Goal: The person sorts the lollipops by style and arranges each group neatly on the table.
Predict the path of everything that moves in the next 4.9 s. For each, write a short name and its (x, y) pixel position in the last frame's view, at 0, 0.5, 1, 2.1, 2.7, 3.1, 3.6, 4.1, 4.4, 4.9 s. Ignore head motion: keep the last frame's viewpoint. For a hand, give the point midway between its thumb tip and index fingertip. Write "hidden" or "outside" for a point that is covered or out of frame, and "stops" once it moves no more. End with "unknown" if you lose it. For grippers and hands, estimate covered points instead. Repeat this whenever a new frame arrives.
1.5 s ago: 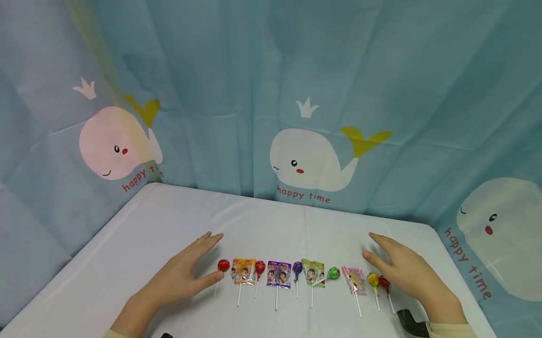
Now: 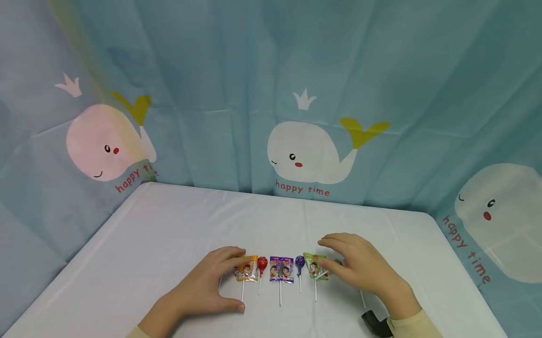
flat lollipop in orange wrapper: (246, 270) (246, 269) (245, 269) (236, 237) (237, 236) (241, 231) stops
left hand: (243, 285) (244, 290) (244, 287) (233, 248) (234, 247) (237, 240) (234, 238) stops
right hand: (312, 255) (282, 255) (281, 259) (280, 261) (279, 262) (278, 263) (274, 269) (273, 276) stops

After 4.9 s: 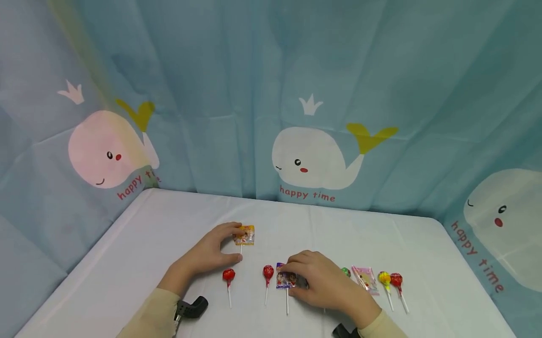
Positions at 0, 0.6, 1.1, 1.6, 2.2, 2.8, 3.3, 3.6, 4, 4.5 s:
flat lollipop in purple wrapper: (287, 277) (289, 273) (287, 257) (281, 244) (277, 233) (269, 230) (264, 233) (263, 236) stops
right hand: (278, 284) (280, 280) (282, 264) (275, 252) (271, 240) (263, 236) (258, 237) (257, 240) stops

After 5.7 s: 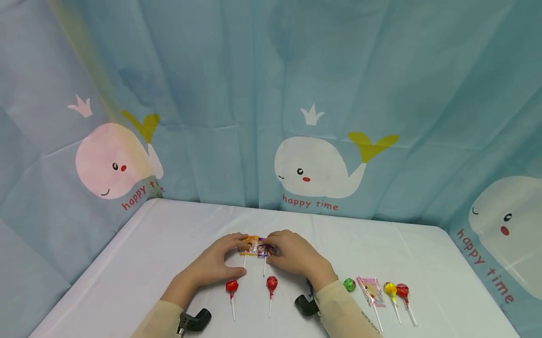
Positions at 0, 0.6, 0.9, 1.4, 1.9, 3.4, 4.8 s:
right hand: (258, 253) (259, 253) (259, 254) (259, 253) (265, 255) (289, 261) (312, 281)

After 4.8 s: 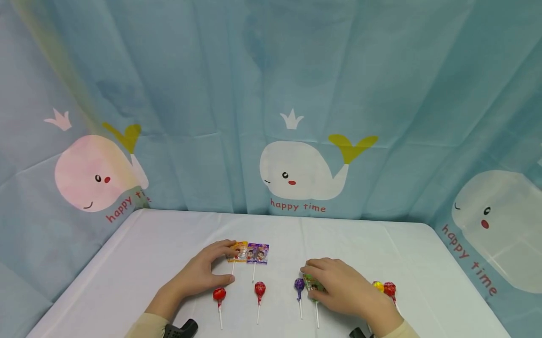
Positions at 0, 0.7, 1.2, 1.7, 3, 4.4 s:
flat lollipop in green wrapper: (314, 285) (318, 291) (318, 291) (318, 292) (321, 282) (313, 265)
right hand: (300, 284) (306, 295) (307, 298) (308, 298) (313, 286) (305, 272)

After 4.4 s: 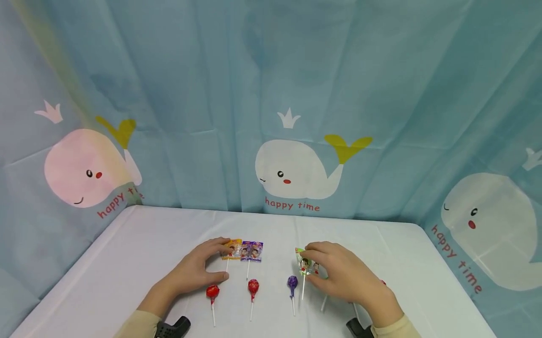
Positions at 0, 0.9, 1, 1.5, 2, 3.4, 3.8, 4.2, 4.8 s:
flat lollipop in green wrapper: (307, 263) (301, 255) (300, 254) (288, 251) (281, 248) (274, 248) (274, 250) stops
right hand: (299, 270) (294, 264) (292, 262) (281, 260) (273, 255) (264, 254) (265, 256) stops

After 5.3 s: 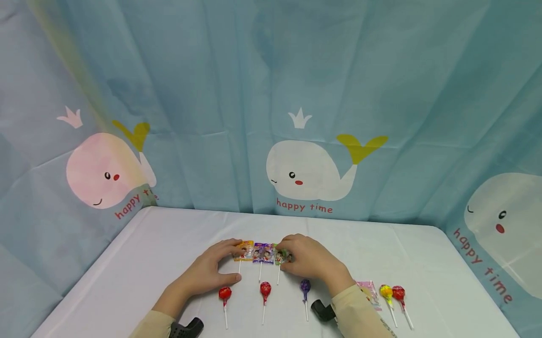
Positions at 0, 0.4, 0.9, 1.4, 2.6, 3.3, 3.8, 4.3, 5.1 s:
right hand: (273, 260) (273, 260) (276, 258) (281, 260) (287, 271) (296, 272) (303, 271) (310, 273) (321, 275)

